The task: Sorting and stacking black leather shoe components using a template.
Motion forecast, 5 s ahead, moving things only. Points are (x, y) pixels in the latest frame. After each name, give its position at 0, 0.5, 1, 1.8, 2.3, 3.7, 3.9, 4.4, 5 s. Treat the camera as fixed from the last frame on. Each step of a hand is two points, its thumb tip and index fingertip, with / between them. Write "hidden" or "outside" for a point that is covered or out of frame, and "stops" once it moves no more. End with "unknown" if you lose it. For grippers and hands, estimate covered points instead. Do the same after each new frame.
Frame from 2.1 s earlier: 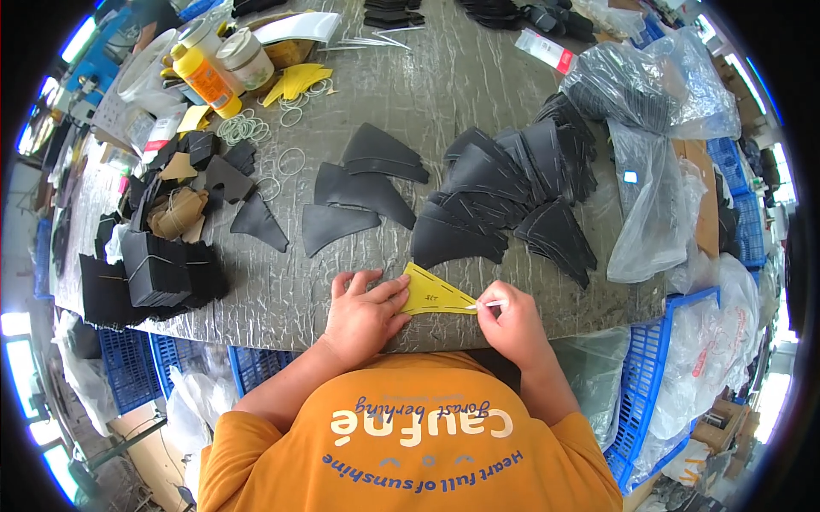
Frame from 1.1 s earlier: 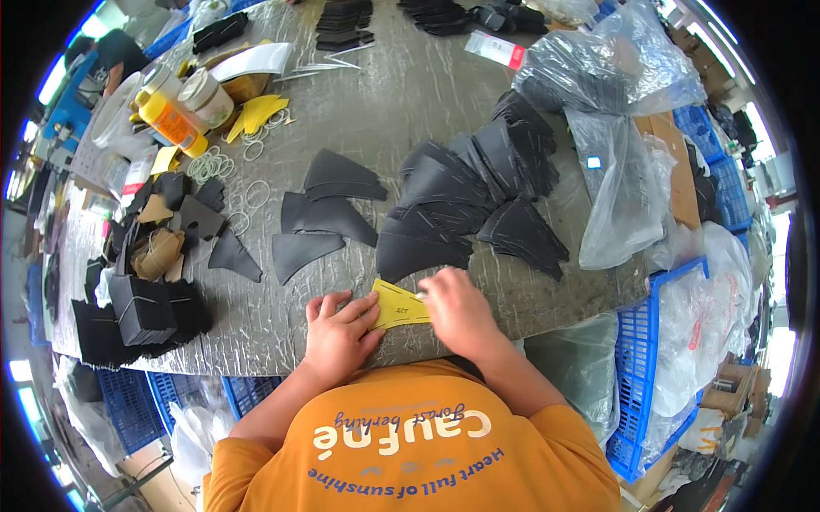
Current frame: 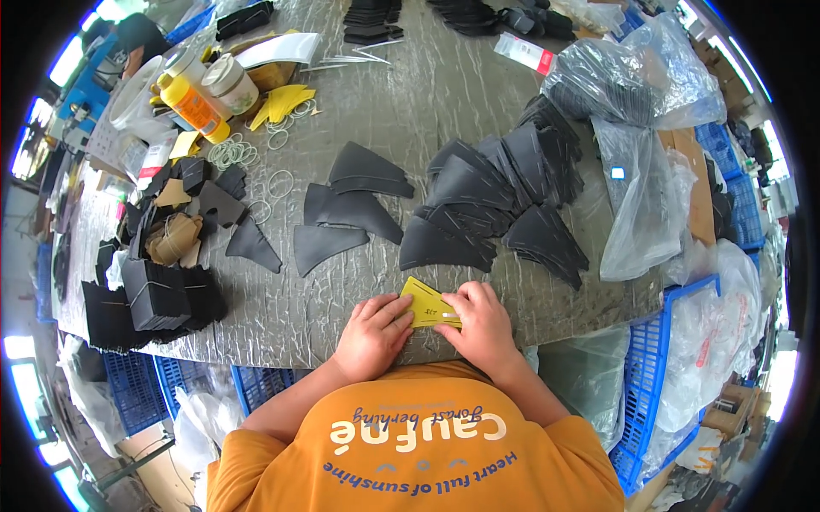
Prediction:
white marking pen: (450, 315) (469, 306) (427, 326) (474, 301) (463, 306) (456, 319) (468, 311) (426, 323) (461, 293)
right hand: (443, 321)/(444, 301) (461, 296)/(462, 292) (413, 332)/(419, 329) (461, 304)/(465, 305) (459, 310)/(461, 301) (446, 325)/(449, 299) (452, 312)/(457, 293) (415, 327)/(417, 321) (451, 293)/(456, 291)

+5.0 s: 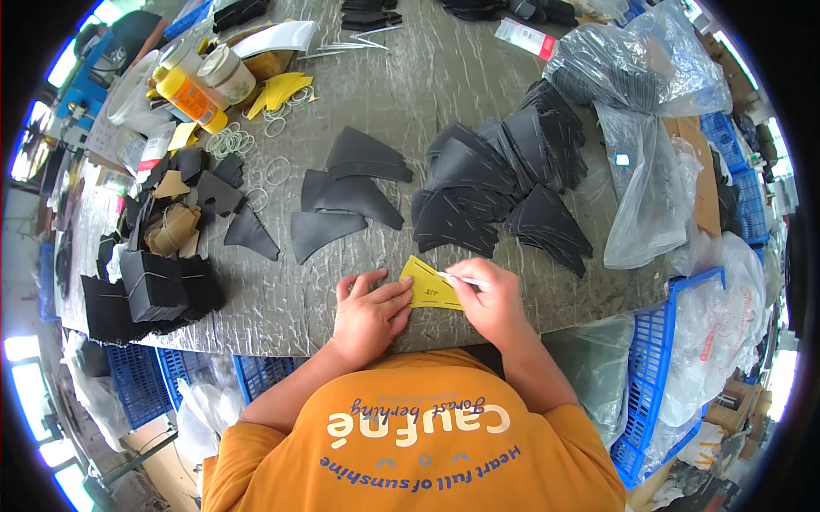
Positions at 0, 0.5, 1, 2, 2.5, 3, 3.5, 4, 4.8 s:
yellow card template: (431, 283) (432, 285) (490, 242) (403, 286) (405, 289) (403, 279) (411, 288) (406, 288) (552, 213)
white marking pen: (461, 279) (494, 296) (472, 297) (431, 299) (434, 300) (405, 309) (475, 292) (432, 279) (423, 275)
right hand: (451, 279)/(456, 277) (483, 297)/(486, 295) (513, 265)/(520, 254) (423, 310)/(421, 278) (427, 309)/(426, 283) (396, 315)/(400, 308) (468, 295)/(473, 294) (427, 282)/(431, 282) (573, 232)/(579, 231)

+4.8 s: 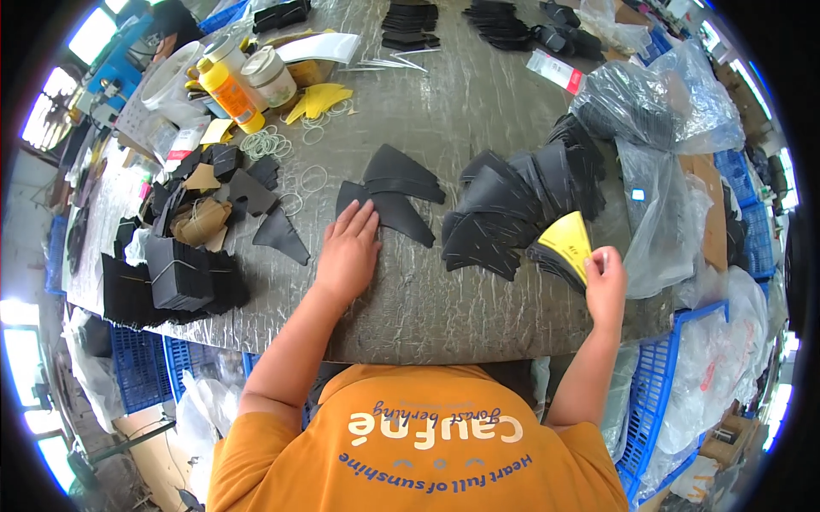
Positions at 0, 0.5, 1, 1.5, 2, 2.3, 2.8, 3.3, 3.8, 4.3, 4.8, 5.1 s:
yellow card template: (568, 242) (409, 296) (412, 282) (399, 307) stops
white marking pen: (444, 293) (438, 291) (432, 278) (420, 323) (421, 318) (420, 317) (419, 316) (432, 312) (399, 324) (432, 296) (457, 304) (422, 300)
black leather shoe piece: (393, 214) (411, 267) (383, 280) hidden hidden hidden hidden hidden hidden hidden hidden hidden
left hand: (373, 249)/(378, 226) (387, 360)/(395, 337) (392, 323)/(395, 309) (380, 344)/(381, 330) (380, 338)/(385, 321) (378, 336)/(384, 321) (374, 333)/(377, 318) (371, 337)/(383, 311) (375, 335)/(385, 312) (373, 336)/(380, 313) stops
right hand: (586, 261)/(591, 261) (433, 292)/(427, 283) (430, 297)/(424, 268) (418, 332)/(412, 297) (421, 329)/(418, 298) (421, 328)/(416, 297) (420, 327)/(415, 296) (426, 308)/(425, 307) (390, 331)/(394, 325) (424, 297)/(427, 296) (446, 307)/(448, 308) (428, 307)/(427, 293)

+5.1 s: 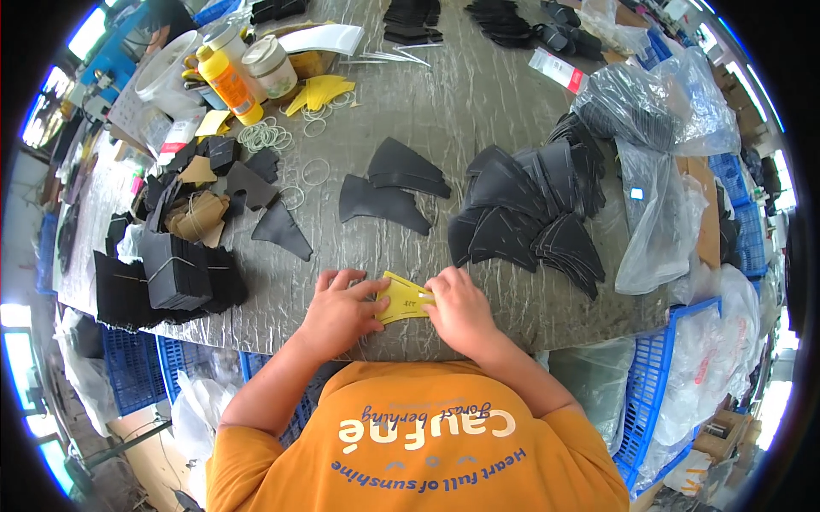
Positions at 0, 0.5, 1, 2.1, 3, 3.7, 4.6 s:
yellow card template: (405, 298) (571, 243) (413, 296) (413, 286) (420, 297) (414, 295) (430, 292)
white marking pen: (425, 296) (433, 298) (440, 301) (411, 316) (456, 270) (430, 276) (466, 293)
black leather shoe piece: (384, 205) (396, 224) (413, 273) hidden hidden hidden hidden
left hand: (370, 331)/(381, 307) (384, 274)/(382, 246) (391, 328)/(394, 310) (385, 326)/(393, 306) (387, 323)/(394, 306) (388, 321)/(393, 305) (390, 316)/(395, 298)
right hand: (431, 303)/(431, 289) (589, 261)/(593, 261) (434, 306)/(434, 292) (399, 322)/(403, 315) (444, 271)/(447, 270) (420, 279)/(421, 277) (457, 300)/(459, 289)

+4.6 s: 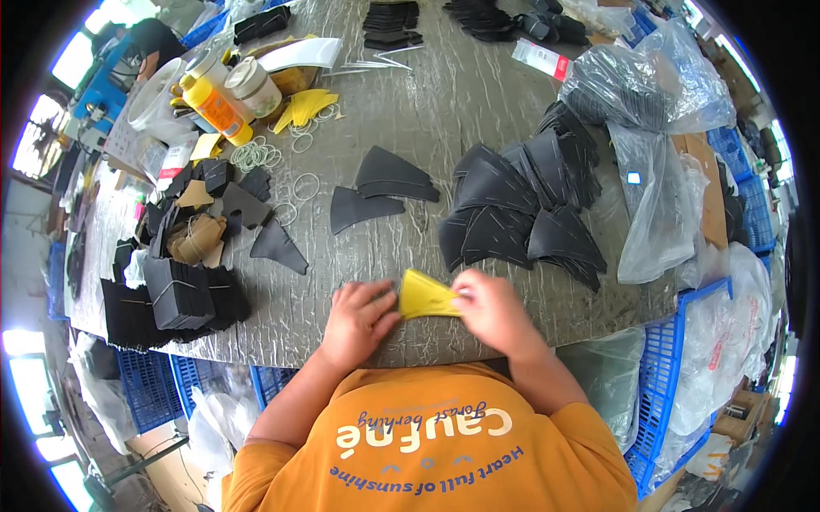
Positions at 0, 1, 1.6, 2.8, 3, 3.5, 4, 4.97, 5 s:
yellow card template: (424, 296) (398, 304) (388, 269) (364, 235) stops
white marking pen: (463, 293) hidden hidden hidden (487, 307) hidden hidden hidden hidden
black leather shoe piece: hidden (562, 236) (553, 226) (411, 300) (419, 302) (409, 295) (405, 291) (417, 299) (415, 300)
dark gray scrap pad: (243, 205) (243, 205) (243, 205) (231, 197) (285, 213) (430, 301) (436, 292) (370, 312) (375, 310)
left hand: (389, 321)/(392, 303) (372, 331)/(372, 311) (358, 296)/(359, 282) (247, 211)/(229, 193) (281, 241)/(276, 212) (404, 348)/(427, 326) (400, 329)/(429, 311) (353, 343)/(377, 328) (348, 341)/(373, 328)
right hand: (454, 301)/(455, 289) (410, 315)/(413, 300) (551, 241)/(565, 222) (435, 306)/(444, 292) (480, 311)/(477, 302) (467, 331)/(455, 316) stops

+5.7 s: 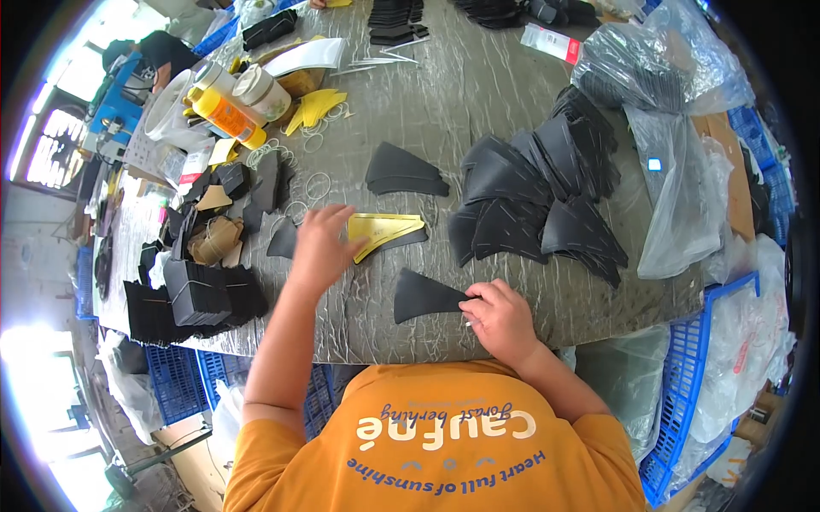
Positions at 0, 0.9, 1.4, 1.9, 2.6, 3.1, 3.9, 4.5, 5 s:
yellow card template: (379, 230) (423, 303) (421, 302) (422, 302) (426, 303) (424, 293) (425, 302) stops
white marking pen: hidden (457, 317) (460, 317) (464, 314) (482, 308) (422, 324) (473, 295) (477, 297) (458, 295)
left hand: (351, 241)/(347, 208) (401, 334)/(400, 312) (401, 336)/(400, 320) (389, 330)/(400, 308) (391, 331)/(400, 311) (394, 335)/(402, 314) (393, 335)/(399, 313) (394, 334)/(400, 312) (396, 333)/(404, 307)
right hand: (468, 318)/(464, 309) (451, 325)/(448, 301) (452, 323)/(447, 298) (452, 322)/(447, 297) (457, 307)/(456, 288) (409, 331)/(412, 327) (459, 299)/(462, 298) (467, 303)/(470, 301) (453, 307)/(457, 298)

